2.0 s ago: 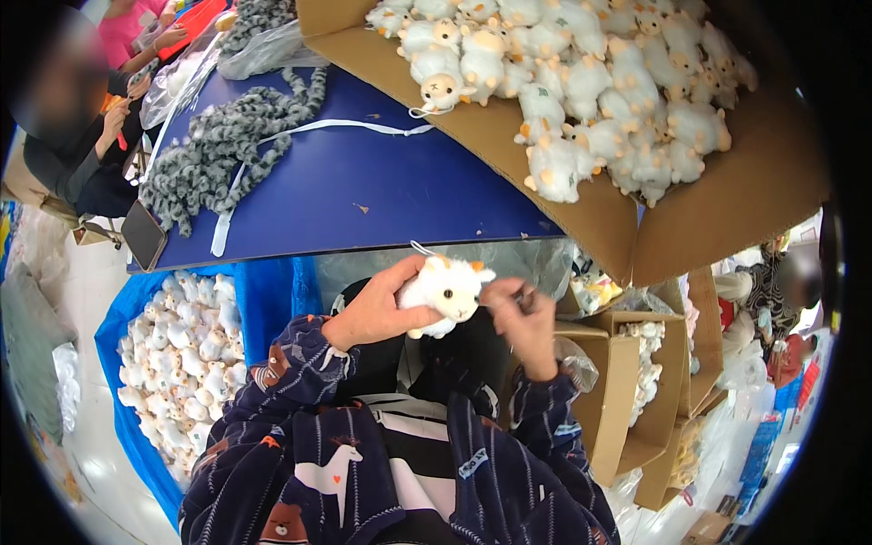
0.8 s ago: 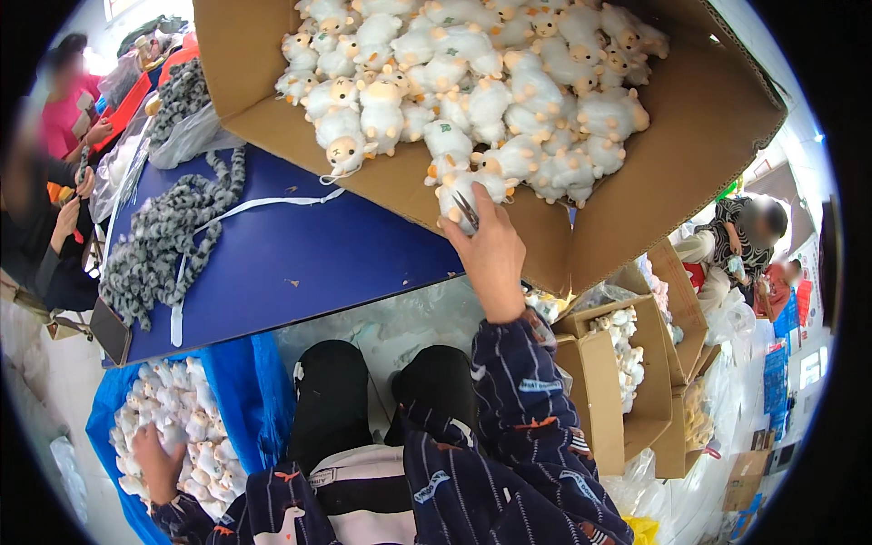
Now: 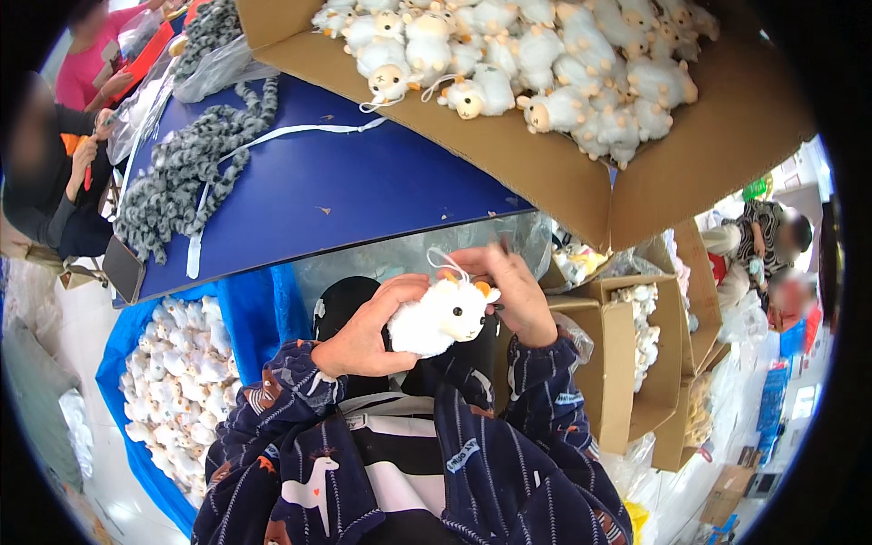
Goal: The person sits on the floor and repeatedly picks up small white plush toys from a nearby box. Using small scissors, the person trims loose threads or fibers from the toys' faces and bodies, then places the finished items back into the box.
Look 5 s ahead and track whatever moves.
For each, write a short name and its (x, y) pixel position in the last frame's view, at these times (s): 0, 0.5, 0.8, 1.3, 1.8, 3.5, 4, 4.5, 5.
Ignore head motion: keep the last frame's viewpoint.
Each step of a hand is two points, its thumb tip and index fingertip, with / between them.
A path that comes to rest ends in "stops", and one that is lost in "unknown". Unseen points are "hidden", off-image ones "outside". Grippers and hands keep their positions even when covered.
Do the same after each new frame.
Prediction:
small metal thread snips: (501, 253) (509, 255) (508, 231) (468, 273) (479, 250) (457, 301) (454, 319) (479, 301) (460, 303)
white plush sheep: (440, 316) (434, 336) (433, 338) (425, 337) (426, 330) (401, 289) (397, 288) (401, 285) (394, 295)
left hand: (415, 356)/(430, 294) (422, 378)/(443, 315) (412, 390)/(445, 336) (411, 370)/(425, 317) (415, 365)/(425, 312) (403, 318)/(389, 271) (396, 313)/(386, 270) (398, 316)/(388, 272) (405, 316)/(392, 270)
right hand: (485, 250)/(456, 259) (477, 253)/(466, 238) (483, 228)/(473, 215) (451, 270)/(427, 291) (445, 246)/(449, 235) (432, 298)/(435, 287) (424, 305)/(425, 290) (432, 301)/(437, 288) (419, 312)/(423, 304)

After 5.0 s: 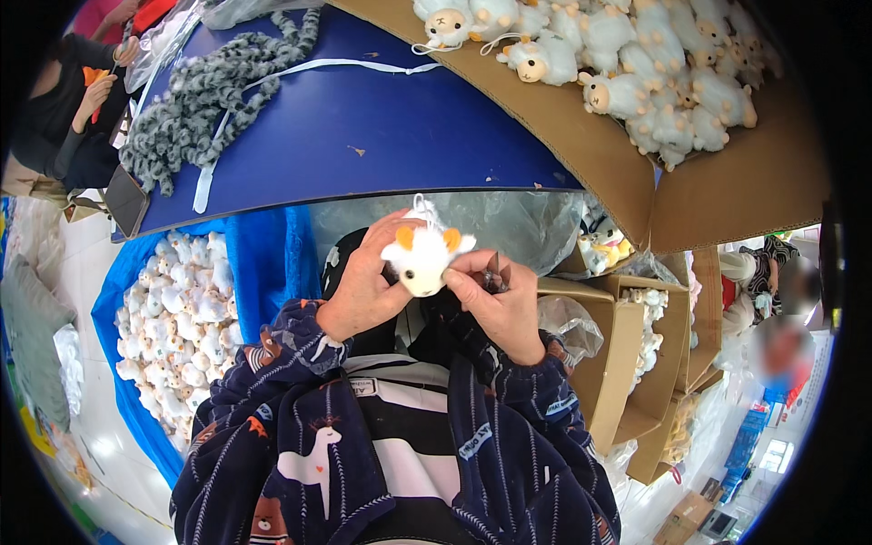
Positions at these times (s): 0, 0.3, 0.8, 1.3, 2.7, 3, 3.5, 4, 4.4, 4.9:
small metal thread snips: (493, 275) (494, 276) (468, 283) hidden hidden (459, 282) (559, 184) (635, 108) (638, 120) (619, 109)
white plush sheep: (424, 255) (426, 250) (421, 234) (411, 228) (408, 253) (409, 260) (228, 265) hidden hidden hidden
left hand: (430, 279)/(424, 228) (429, 274)/(425, 228) (417, 269)/(412, 216) (394, 251)/(383, 210) (406, 242)/(414, 228) (387, 235)/(416, 240) (220, 291)/(226, 240) (333, 279)/(338, 253) (479, 279)/(491, 260) (471, 255)/(479, 239)
right hand: (448, 277)/(453, 269) (446, 275)/(454, 264) (427, 279)/(426, 276) (414, 262)/(416, 257) (425, 296)/(432, 266) (421, 273)/(426, 265) (529, 169)/(540, 158) (626, 116)/(630, 99) (629, 112)/(637, 106) (614, 111)/(621, 98)

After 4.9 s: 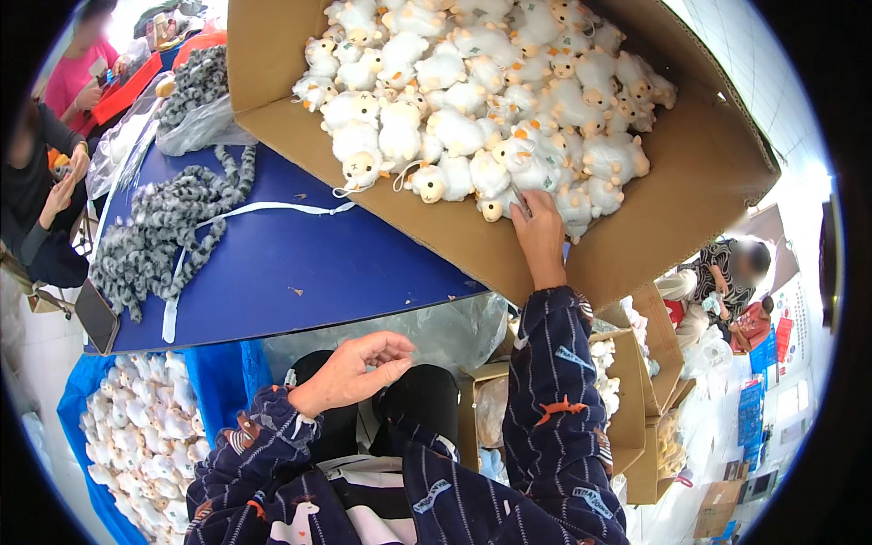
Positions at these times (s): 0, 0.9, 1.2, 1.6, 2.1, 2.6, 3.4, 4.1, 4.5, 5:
small metal thread snips: (522, 204) (465, 314) (428, 348) (429, 349) (437, 366) (456, 341) (428, 382) (439, 371) (446, 365) (455, 215)
white plush sheep: (504, 203) (420, 304) (376, 337) (376, 350) (378, 349) (387, 363) (360, 356) (373, 359) (365, 363) hidden
left hand: (405, 366)/(410, 351) (395, 337)/(389, 293) (364, 347)/(370, 317) (369, 362)/(373, 330) (374, 376)/(377, 332) (376, 379)/(372, 335) (341, 327)/(371, 325) (341, 333)/(376, 330) (340, 365)/(365, 340) (176, 426)/(145, 386)
right hand: (518, 208)/(523, 194) (430, 326)/(441, 284) (394, 366)/(397, 322) (391, 358)/(392, 335) (394, 369)/(395, 346) (411, 338)/(410, 337) (392, 379)/(394, 365) (391, 391)/(391, 380) (404, 372)/(405, 358) (436, 211)/(443, 198)

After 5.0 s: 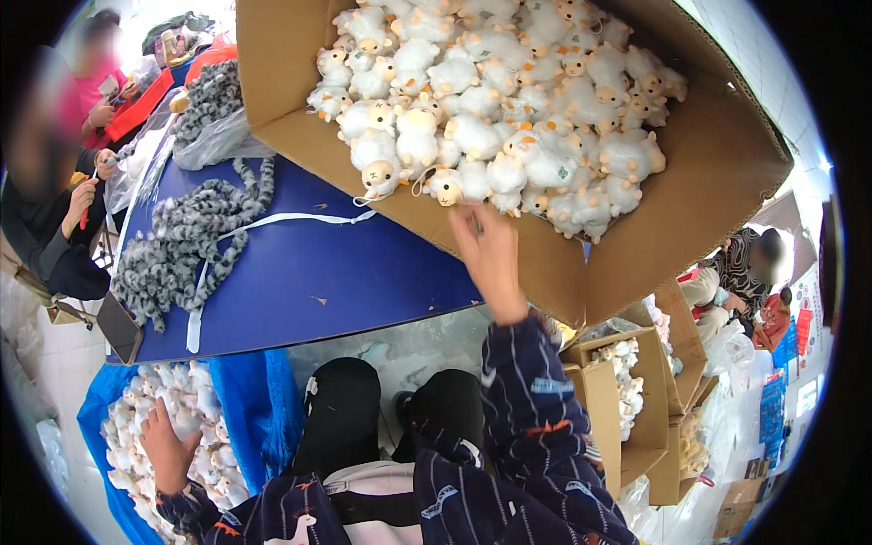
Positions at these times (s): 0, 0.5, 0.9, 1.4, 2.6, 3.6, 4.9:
small metal thread snips: (473, 221) (503, 196) (468, 320) (472, 315) (430, 379) (465, 347) (466, 347)
white plush sheep: (461, 183) (435, 214) (405, 315) (409, 348) (379, 337) (404, 368) (399, 391)
left hand: (200, 435)/(169, 396) (338, 343)/(347, 326) (384, 322)/(383, 305) (411, 364)/(396, 311) (376, 349)/(381, 319) (397, 385)/(393, 343) (377, 425)/(383, 390)
right hand: (453, 217)/(460, 204) (467, 197)/(468, 193) (427, 313)/(430, 300) (436, 315)/(429, 311) (396, 382)/(406, 347) (434, 344)/(427, 348) (441, 348)/(439, 342)

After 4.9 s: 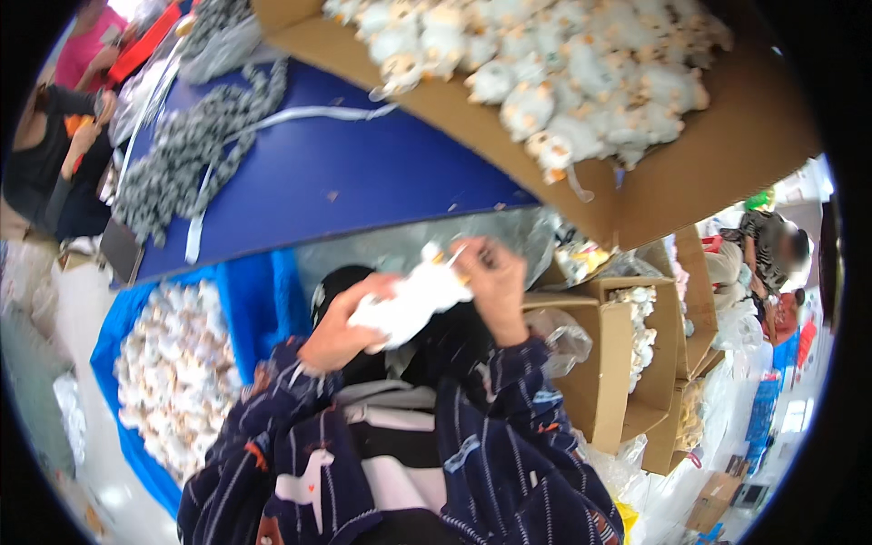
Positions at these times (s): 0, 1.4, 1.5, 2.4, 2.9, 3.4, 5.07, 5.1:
small metal thread snips: (488, 256) (476, 257) (471, 256) hidden hidden (449, 266) (453, 286) (453, 286)
white plush sheep: (564, 144) (415, 256) (410, 260) (406, 275) (401, 274) (403, 286) (400, 279) (400, 279)
left hand: (384, 337)/(393, 297) (424, 284)/(399, 230) (423, 286)/(400, 232) (403, 288)/(404, 241) (398, 288)/(387, 256) (402, 277)/(394, 232) (389, 272)/(398, 247) (389, 274)/(398, 247)
right hand: (461, 255)/(459, 249) (438, 262)/(442, 248) (433, 262)/(437, 247) (419, 285)/(426, 251) (411, 281)/(424, 250) (420, 262)/(425, 249) (421, 290)/(424, 280) (422, 291)/(425, 280)

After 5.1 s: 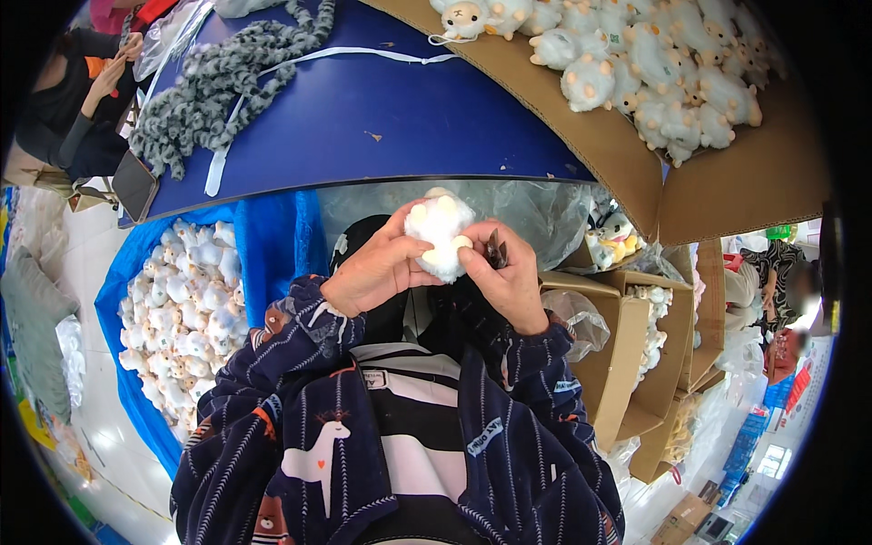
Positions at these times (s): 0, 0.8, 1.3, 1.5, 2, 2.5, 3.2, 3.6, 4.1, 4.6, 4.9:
small metal thread snips: (495, 251) (480, 264) (459, 277) (452, 281) (535, 161) (595, 145) (519, 233) (516, 257) (513, 251) (549, 237) (532, 236)
white plush sheep: (437, 236) (415, 245) (396, 243) (386, 237) (223, 245) hidden hidden hidden hidden hidden hidden
white plush sheep: (587, 83) (587, 83) (587, 83) (587, 83) (587, 83) (582, 103) (465, 295) (445, 283) (444, 294) (445, 321) (459, 321)
left hand: (429, 228)/(438, 202) (424, 235)/(409, 204) (404, 239)/(384, 203) (387, 233)/(363, 193) (222, 255)/(201, 215) (423, 196)/(438, 178) (456, 313)/(482, 270) (435, 306)/(465, 275) (425, 317)/(458, 294) (435, 348)/(468, 300) (456, 343)/(465, 293)
right hand: (461, 251)/(465, 240) (451, 278)/(460, 263) (439, 280)/(446, 267) (425, 284)/(429, 281) (505, 153)/(513, 156) (575, 141)/(582, 136) (495, 231)/(476, 227) (484, 264)/(470, 258) (471, 272)/(467, 261) (513, 236)/(514, 223) (508, 228)/(512, 227)

